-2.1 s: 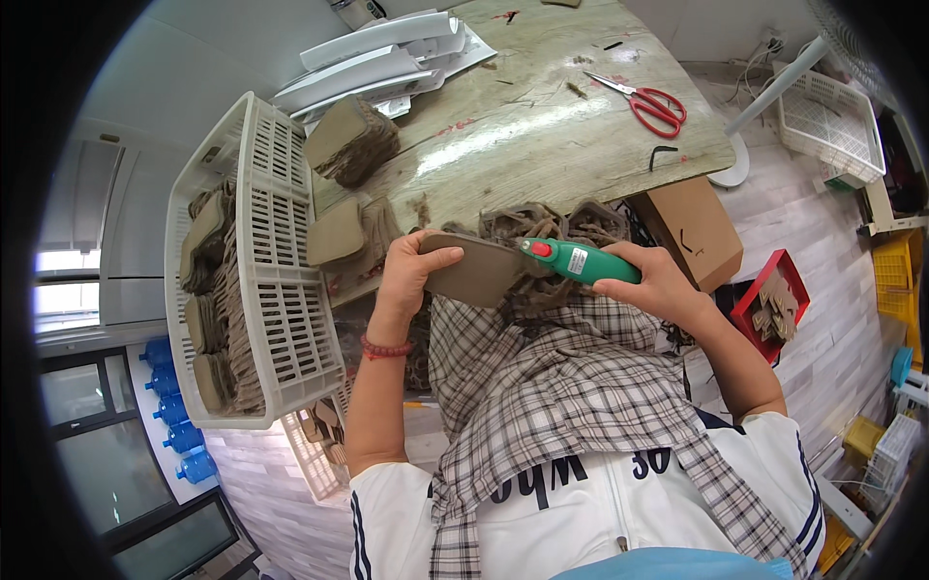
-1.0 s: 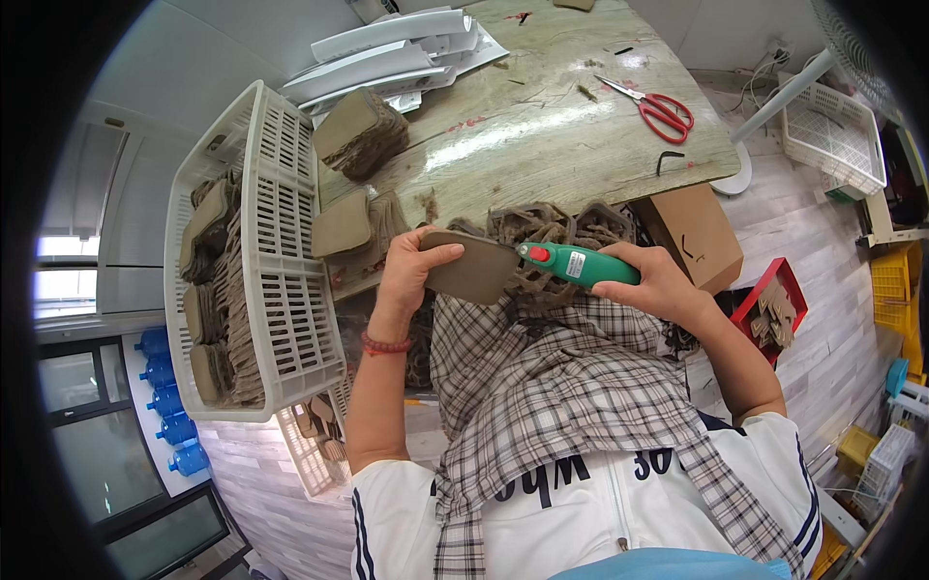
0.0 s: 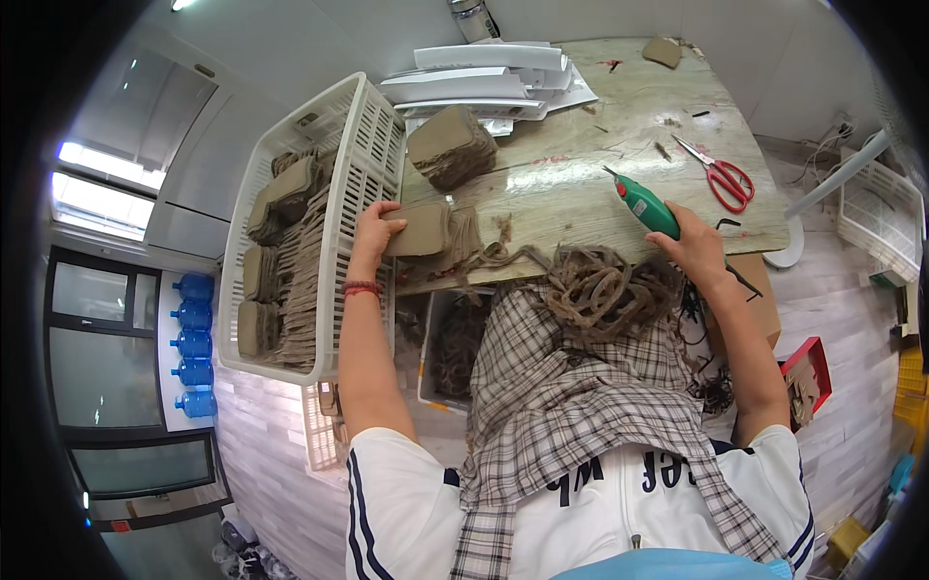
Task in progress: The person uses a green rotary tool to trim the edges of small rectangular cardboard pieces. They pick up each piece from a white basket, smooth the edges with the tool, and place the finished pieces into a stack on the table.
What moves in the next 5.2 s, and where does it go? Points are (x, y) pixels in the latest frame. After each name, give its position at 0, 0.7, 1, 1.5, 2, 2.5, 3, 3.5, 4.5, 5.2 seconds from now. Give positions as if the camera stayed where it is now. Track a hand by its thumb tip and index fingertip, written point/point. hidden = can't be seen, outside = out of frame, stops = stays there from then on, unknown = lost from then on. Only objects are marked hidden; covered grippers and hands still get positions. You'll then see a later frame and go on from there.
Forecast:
green rotary tool: (647, 207) (635, 213) (630, 207) (615, 192) stops
loose stack of trimmed brown pieces: (441, 244) (443, 245) (446, 239) (435, 211) (424, 215) (206, 339) (259, 338) (263, 333) (269, 341) (263, 331)
left hand: (404, 220)/(399, 206) (425, 272)/(428, 219) (442, 265)/(429, 220) (449, 236)/(431, 180) (444, 218)/(451, 178) (239, 326)/(215, 293) (261, 341)/(268, 311) (256, 344)/(265, 301) (289, 320)/(285, 307) (403, 133)/(398, 117)
right hand: (652, 237)/(669, 203) (640, 238)/(657, 208) (637, 234)/(654, 204) (625, 224)/(638, 182) (632, 225)/(640, 186) (632, 220)/(641, 184) (638, 218)/(644, 183) (635, 219)/(644, 184) (634, 219)/(642, 184) (626, 228)/(638, 190)

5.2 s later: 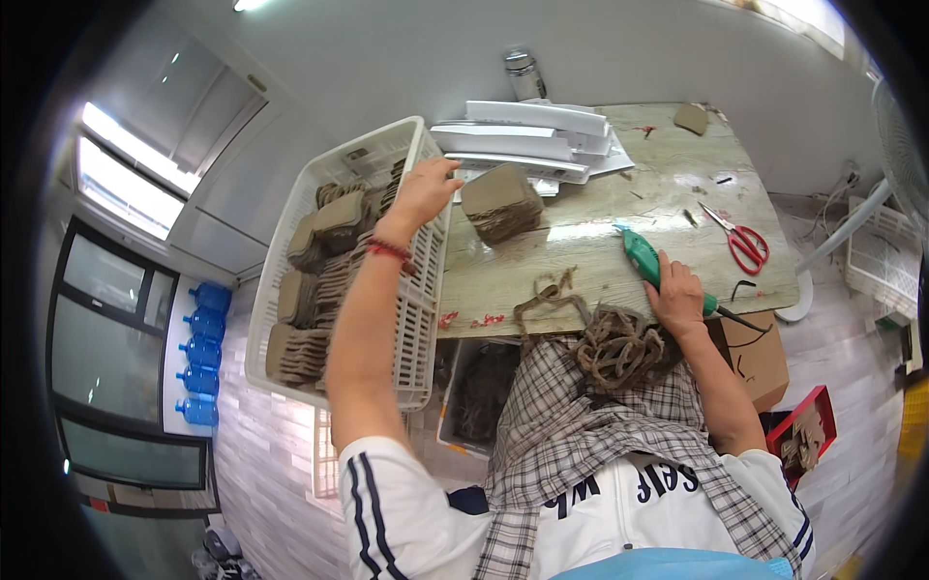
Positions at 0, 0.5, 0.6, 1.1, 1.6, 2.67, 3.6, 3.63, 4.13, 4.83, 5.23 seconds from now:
green rotary tool: (644, 258) (639, 261) (643, 260) (677, 285) (667, 307) (681, 301) (674, 342) (674, 343) (668, 349) (656, 367) (647, 365)
tall stack of untrimmed brown pieces: (501, 203) (549, 230) (577, 231) (606, 249) stops
brown rectangular piece: hidden hidden hidden (586, 227) (578, 229) (629, 271) (614, 322) (615, 325) (598, 345) (586, 352) (600, 368)
left hand: (456, 186)/(450, 170) (542, 219)/(524, 210) (567, 225)/(545, 210) (574, 233)/(552, 222) (580, 245)/(561, 226) (625, 287)/(611, 265) (590, 335)/(595, 304) (591, 337)/(596, 306) (574, 346)/(584, 321) (577, 335)/(576, 326) (590, 355)/(593, 344)
right hand: (650, 287)/(662, 253) (645, 288)/(659, 253) (646, 287)/(661, 253) (677, 302)/(685, 307) (666, 335)/(669, 324) (679, 330)/(680, 323) (679, 373)/(689, 347) (677, 372)/(687, 347) (677, 374)/(678, 361) (665, 393)/(672, 369) (658, 391)/(663, 366)

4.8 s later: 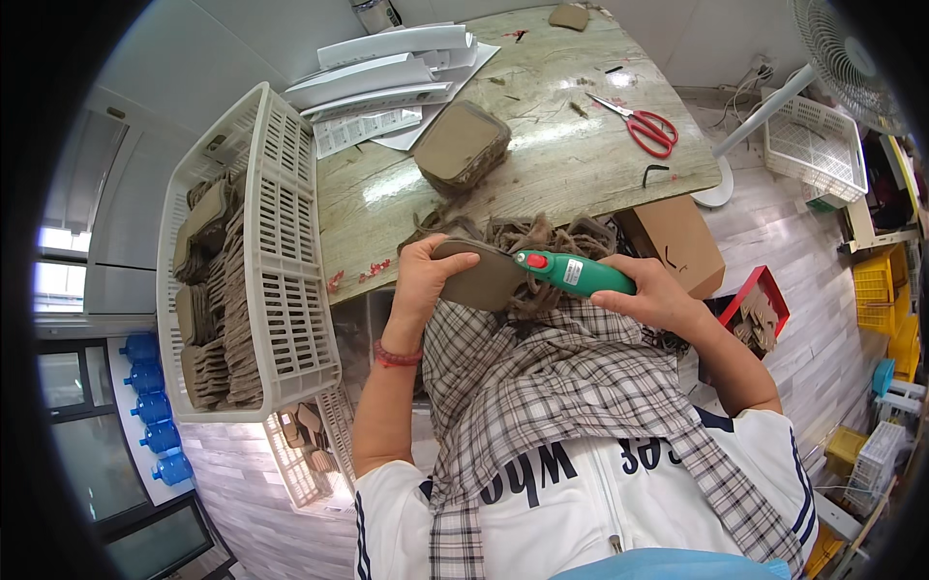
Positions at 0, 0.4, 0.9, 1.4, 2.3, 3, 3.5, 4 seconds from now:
green rotary tool: (576, 274) (565, 274) (546, 266) (543, 273) (570, 240) (579, 222) (577, 224) (590, 206)
brown rectangular piece: (478, 274) (500, 290) (435, 268) (440, 274) (372, 232) stops
brown rectangular piece: hidden hidden hidden hidden hidden (433, 143) (453, 147) (499, 171)
left hand: (475, 258)/(472, 248) (496, 277)/(497, 263) (434, 255)/(431, 244) (442, 257)/(438, 249) (410, 179)/(379, 159) (449, 157)/(425, 149) (475, 166)/(443, 150) (522, 194)/(491, 168)
right hand: (594, 302)/(596, 273) (585, 301)/(584, 271) (563, 292)/(567, 266) (563, 300)/(565, 262) (579, 266)/(586, 251) (587, 254)/(591, 236) (584, 259)/(589, 242) (596, 244)/(601, 226)

